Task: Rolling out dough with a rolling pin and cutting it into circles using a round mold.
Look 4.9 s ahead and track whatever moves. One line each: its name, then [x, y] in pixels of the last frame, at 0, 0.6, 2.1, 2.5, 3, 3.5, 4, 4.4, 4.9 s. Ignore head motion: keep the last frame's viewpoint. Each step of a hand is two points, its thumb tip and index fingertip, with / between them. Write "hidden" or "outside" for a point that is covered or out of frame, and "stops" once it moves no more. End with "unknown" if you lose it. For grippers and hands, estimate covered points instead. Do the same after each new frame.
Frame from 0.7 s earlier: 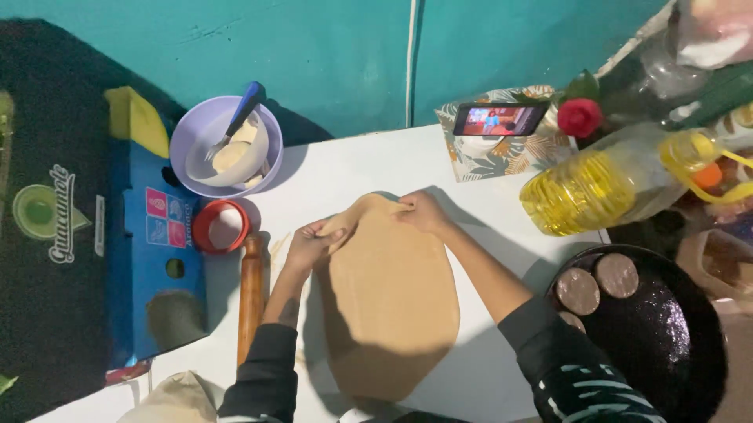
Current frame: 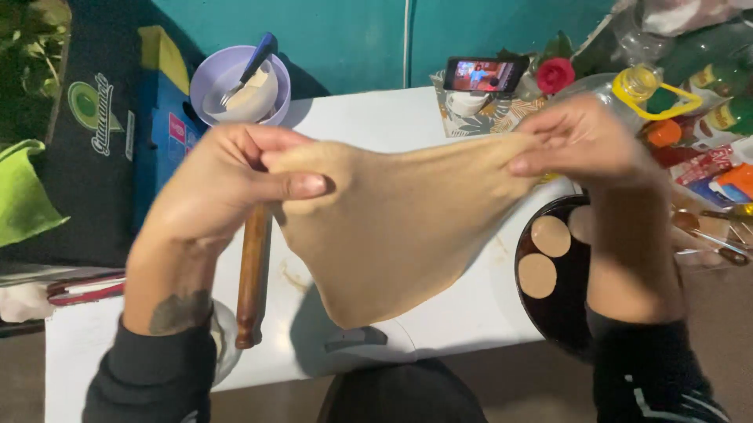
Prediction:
rolled dough sheet: [382, 223] [427, 238] [364, 212] [371, 214] [369, 208] stops
left hand: [321, 196]/[329, 168] [325, 228]/[333, 203] [331, 193]/[307, 174] [333, 192]/[315, 193] [353, 207]/[328, 186] [355, 275]/[326, 253] [372, 306]/[347, 273] [360, 317]/[337, 285] [240, 215]/[224, 198]
right hand: [521, 170]/[513, 163] [556, 197]/[546, 187] [398, 191]/[421, 167] [410, 187]/[420, 188] [392, 218]/[412, 187] [418, 262]/[440, 243] [398, 293]/[425, 260] [395, 307]/[421, 273] [406, 281]/[424, 254]

